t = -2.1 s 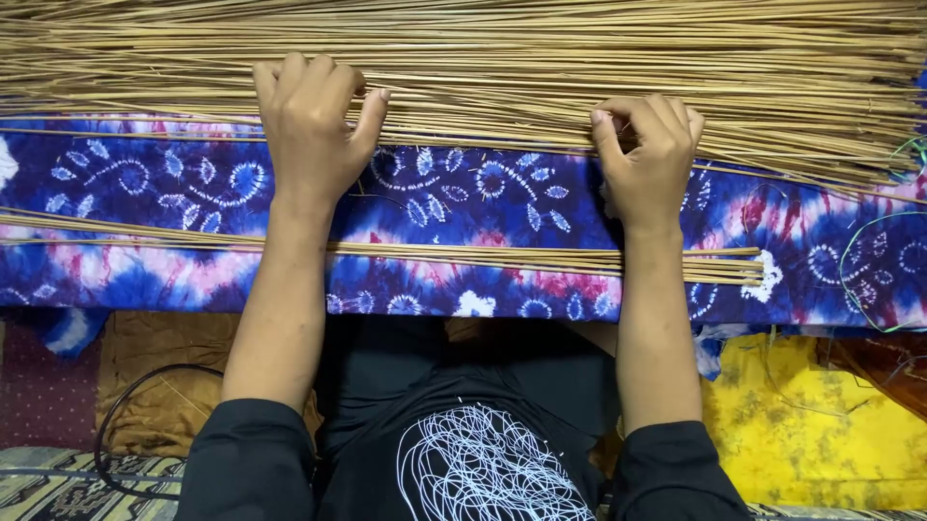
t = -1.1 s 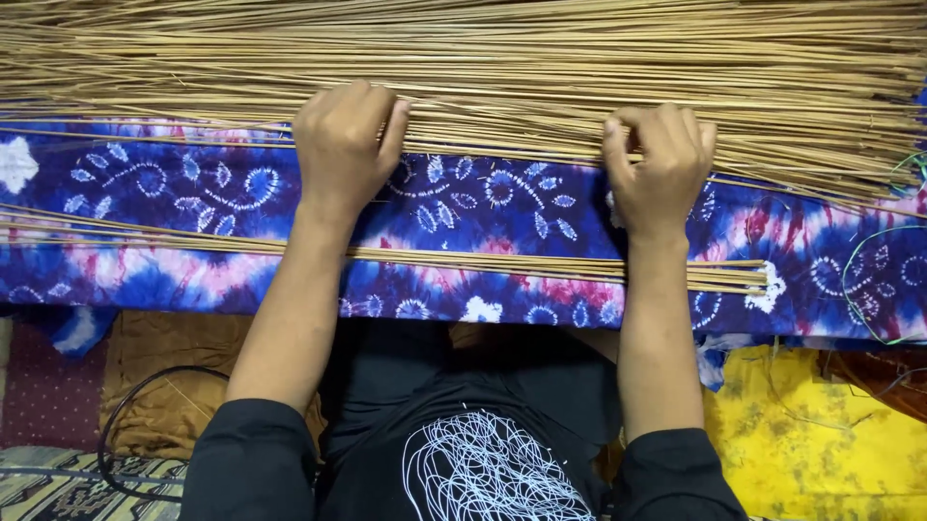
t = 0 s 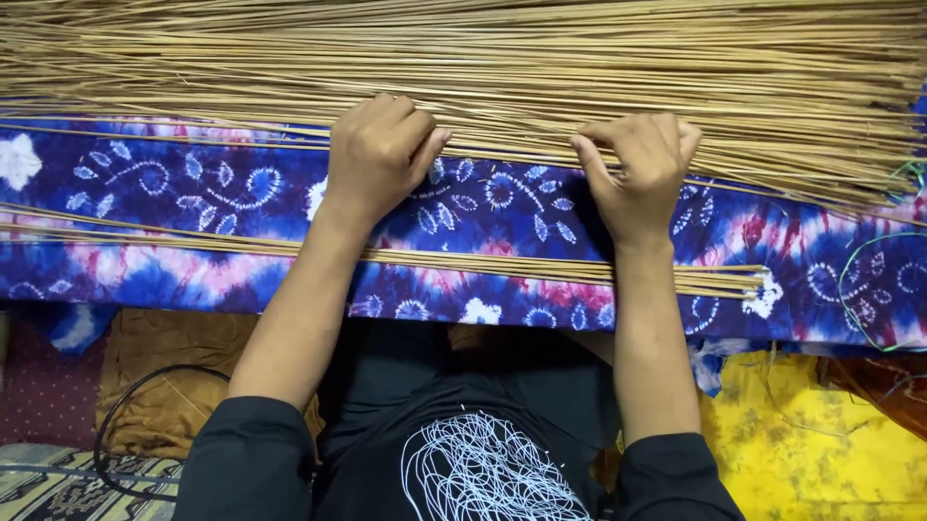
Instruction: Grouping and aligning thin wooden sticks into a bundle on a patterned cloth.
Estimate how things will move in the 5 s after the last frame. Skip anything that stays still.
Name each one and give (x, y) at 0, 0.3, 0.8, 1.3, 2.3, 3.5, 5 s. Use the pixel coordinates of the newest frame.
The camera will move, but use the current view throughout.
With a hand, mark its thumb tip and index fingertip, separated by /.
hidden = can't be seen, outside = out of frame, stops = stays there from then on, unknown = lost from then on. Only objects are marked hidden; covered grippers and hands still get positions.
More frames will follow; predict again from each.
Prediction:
small bundle of thin wooden sticks: (384, 256) (384, 256) (384, 256) (384, 256) (384, 256) (385, 228) (385, 237)
left hand: (443, 123)/(425, 135) (451, 128)/(433, 140) (445, 142)/(420, 139) (436, 111)/(405, 138) (429, 149)/(404, 166) (461, 224)/(432, 237) (425, 227)/(396, 237)
right hand: (574, 128)/(582, 132) (571, 133)/(577, 139) (556, 148)/(562, 150) (571, 127)/(576, 133) (560, 164)/(574, 172) (501, 235)/(504, 240) (505, 241)/(503, 243)

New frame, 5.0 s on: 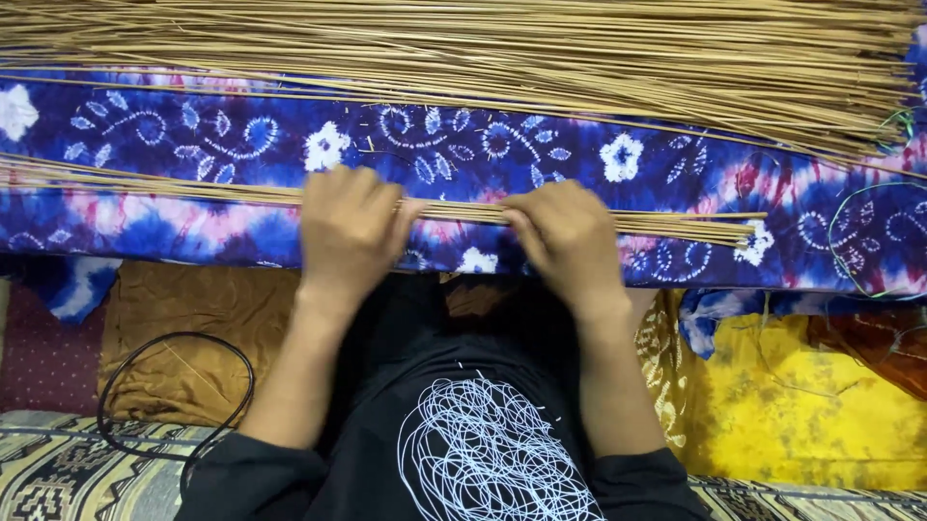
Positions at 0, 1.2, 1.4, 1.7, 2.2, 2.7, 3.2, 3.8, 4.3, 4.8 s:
small bundle of thin wooden sticks: (380, 204) (387, 199) (392, 199) (395, 201) (400, 204) (398, 209) (398, 210) (404, 181) (386, 164) (370, 145)
left hand: (422, 193)/(392, 203) (454, 191)/(434, 208) (414, 191)/(397, 201) (414, 185)/(392, 184) (397, 178)/(383, 170) (410, 194)/(387, 174) (406, 193)/(386, 177) (465, 205)/(429, 180) (405, 151)/(390, 171) (477, 172)/(437, 159)
right hand: (508, 207)/(506, 209) (515, 203)/(527, 207) (535, 192)/(537, 195) (519, 191)/(520, 192) (554, 204)/(551, 190) (571, 239)/(583, 226) (570, 236)/(579, 222) (552, 189)/(549, 179) (808, 164)/(719, 97) (716, 148)/(664, 135)

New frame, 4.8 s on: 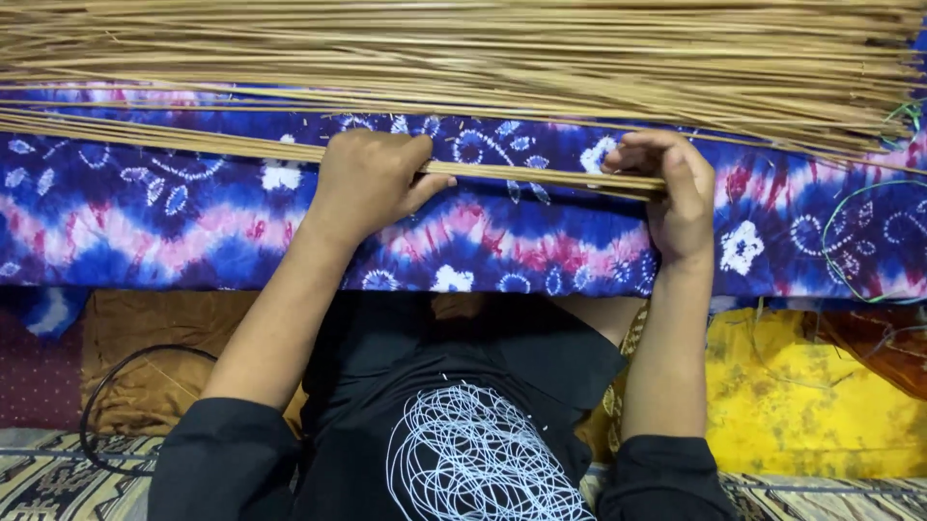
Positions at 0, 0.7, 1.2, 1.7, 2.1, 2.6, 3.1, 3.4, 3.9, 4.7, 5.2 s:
small bundle of thin wooden sticks: (340, 156) (330, 160) (331, 158) (329, 159) (329, 161) (325, 159) stops
left hand: (450, 179)/(410, 168) (442, 177)/(397, 168) (442, 177)/(392, 168) (444, 172)/(394, 175) (441, 178)/(390, 178) (440, 171)/(391, 175) (440, 172)/(390, 176) (441, 171)/(390, 178) (442, 171)/(389, 178) (447, 168)/(402, 173) (444, 167)/(397, 172)
right hand: (681, 147)/(632, 135) (634, 163)/(643, 148) (625, 158)/(634, 150) (635, 160)/(640, 146) (644, 158)/(648, 150) (633, 154)/(633, 152) (634, 151)/(629, 156) (632, 156)/(623, 162) (601, 168)/(609, 171) (602, 165)/(614, 180) (661, 141)/(633, 159)

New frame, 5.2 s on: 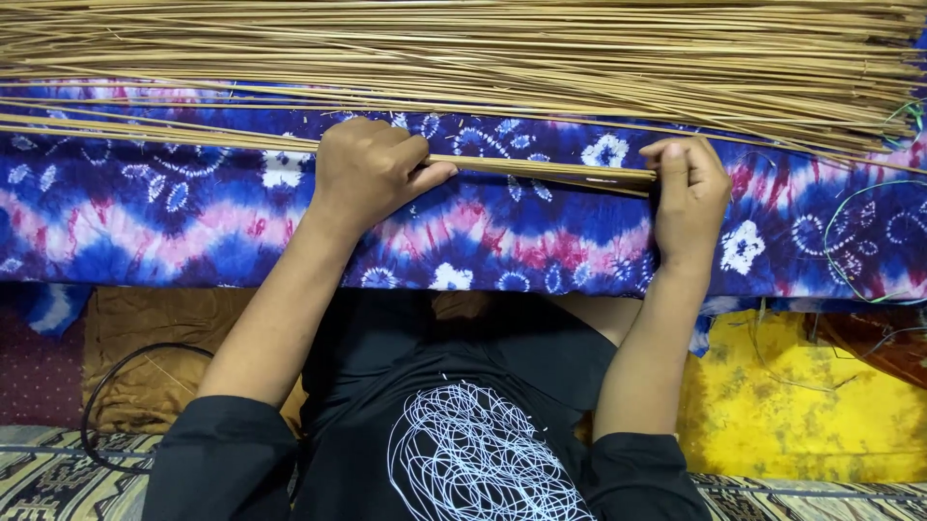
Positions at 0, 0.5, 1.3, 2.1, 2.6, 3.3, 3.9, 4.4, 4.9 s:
small bundle of thin wooden sticks: (330, 149) (325, 149) (324, 154) (318, 157) (313, 146) (295, 180) (299, 188) (308, 186) (307, 187)
left hand: (452, 163)/(405, 167) (452, 161)/(404, 164) (462, 173)/(414, 173) (464, 171)/(418, 172) (447, 167)/(400, 159) (410, 188)/(395, 186) (411, 195)/(398, 198) (410, 192)/(401, 194) (407, 184)/(400, 189)
right hand: (671, 139)/(643, 158) (614, 170)/(617, 162) (635, 160)/(631, 170) (515, 168)/(515, 157) (546, 160)/(569, 168) (552, 188)/(566, 179) (561, 197)/(566, 189) (554, 202)/(557, 191) (557, 195)/(554, 186)

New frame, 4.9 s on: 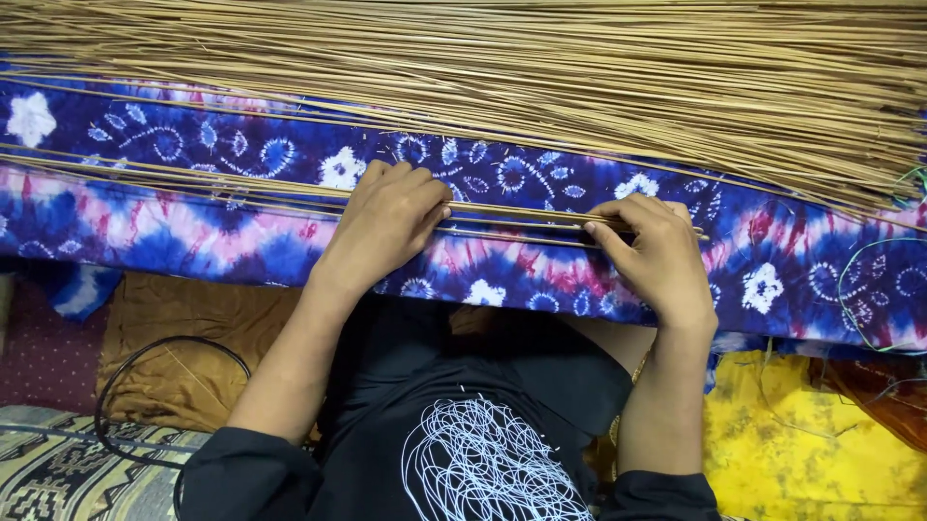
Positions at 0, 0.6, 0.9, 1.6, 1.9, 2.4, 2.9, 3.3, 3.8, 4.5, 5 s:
left hand: (446, 207)/(438, 211) (444, 209)/(437, 210) (447, 204)/(442, 206) (445, 203)/(442, 205) (447, 205)/(442, 208) (444, 205)/(443, 207) (445, 206)/(444, 205) (445, 207)/(446, 206) (447, 202)/(449, 203) (423, 227)/(416, 202) (422, 219)/(402, 209)
right hand: (591, 228)/(589, 219) (583, 230)/(583, 221) (582, 226)/(582, 219) (583, 224)/(584, 218) (584, 224)/(584, 218) (581, 226)/(578, 218) (579, 227)/(579, 219) (579, 227)/(581, 218) (581, 222)/(581, 219) (584, 259)/(600, 215) (598, 255)/(610, 243)

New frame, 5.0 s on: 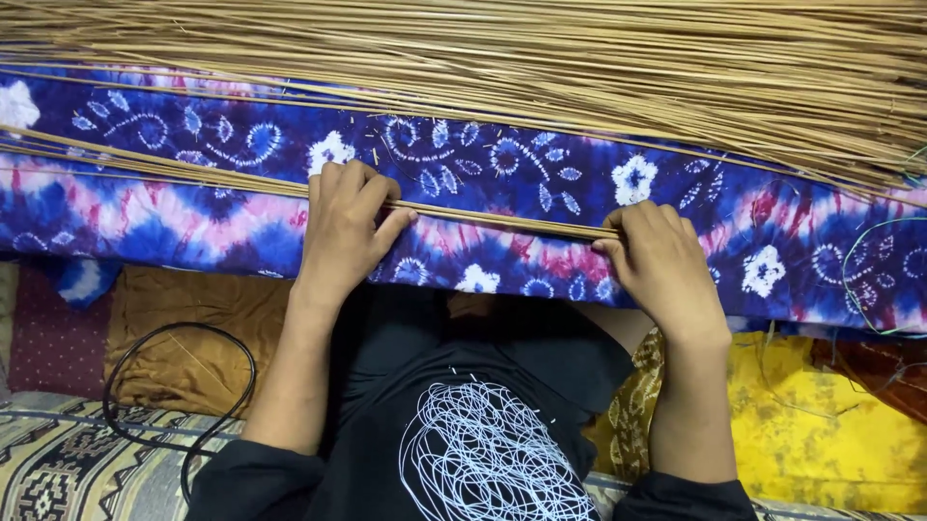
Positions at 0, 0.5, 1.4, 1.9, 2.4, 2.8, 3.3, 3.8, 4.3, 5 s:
small bundle of thin wooden sticks: (333, 195) (336, 196) (364, 196) (346, 200) (336, 193) (340, 195) (335, 192) stops
left hand: (417, 212)/(395, 202) (413, 209)/(390, 201) (367, 167)/(349, 195) (419, 175)/(392, 203) (392, 199)/(367, 197) (414, 203)/(370, 197) (420, 200)/(368, 204) stops
right hand: (600, 245)/(613, 232) (603, 243)/(615, 230) (820, 213)/(758, 151) (744, 204)/(648, 161) (645, 212)/(630, 184) (650, 211)/(654, 169) (638, 207)/(638, 184) (626, 203)/(624, 202) (609, 203)/(618, 204) (600, 195)/(611, 210)

